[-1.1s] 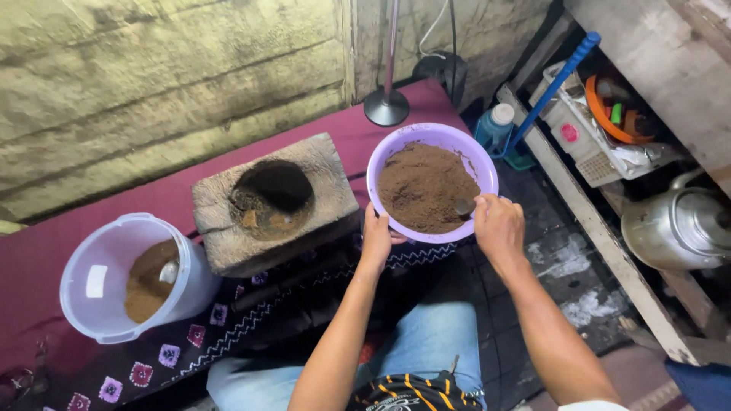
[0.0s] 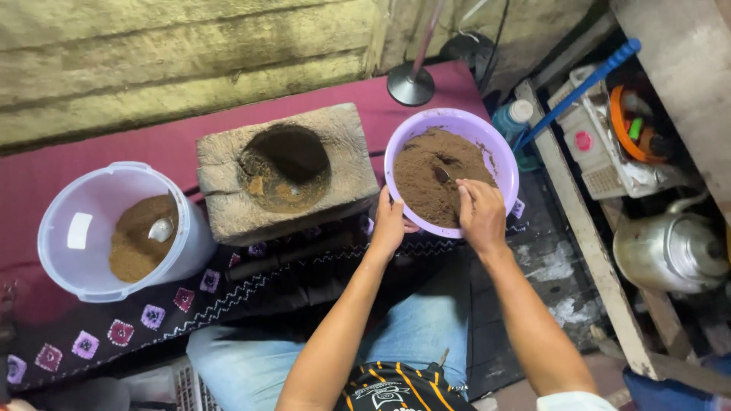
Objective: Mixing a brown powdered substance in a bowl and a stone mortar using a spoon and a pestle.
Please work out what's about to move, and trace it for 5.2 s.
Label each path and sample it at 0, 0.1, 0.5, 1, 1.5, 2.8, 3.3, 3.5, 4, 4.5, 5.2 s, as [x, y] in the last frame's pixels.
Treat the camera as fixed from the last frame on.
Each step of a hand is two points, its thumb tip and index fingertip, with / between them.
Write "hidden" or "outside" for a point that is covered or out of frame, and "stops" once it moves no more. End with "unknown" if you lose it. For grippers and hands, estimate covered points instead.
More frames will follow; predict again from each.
metal spoon: [447, 179] [429, 181] [444, 207] [451, 208] [446, 167] [487, 179] [490, 191] [457, 204] [481, 194] [441, 192] [454, 180]
right hand: [461, 188]/[458, 185] [443, 189]/[438, 187] [466, 223]/[461, 221] [466, 222]/[462, 221] [463, 176]/[459, 174] [488, 185]/[484, 185] [505, 202]/[501, 198] [469, 218]/[467, 216] [489, 190]/[482, 192] [455, 203]/[451, 200] [466, 188]/[461, 185]

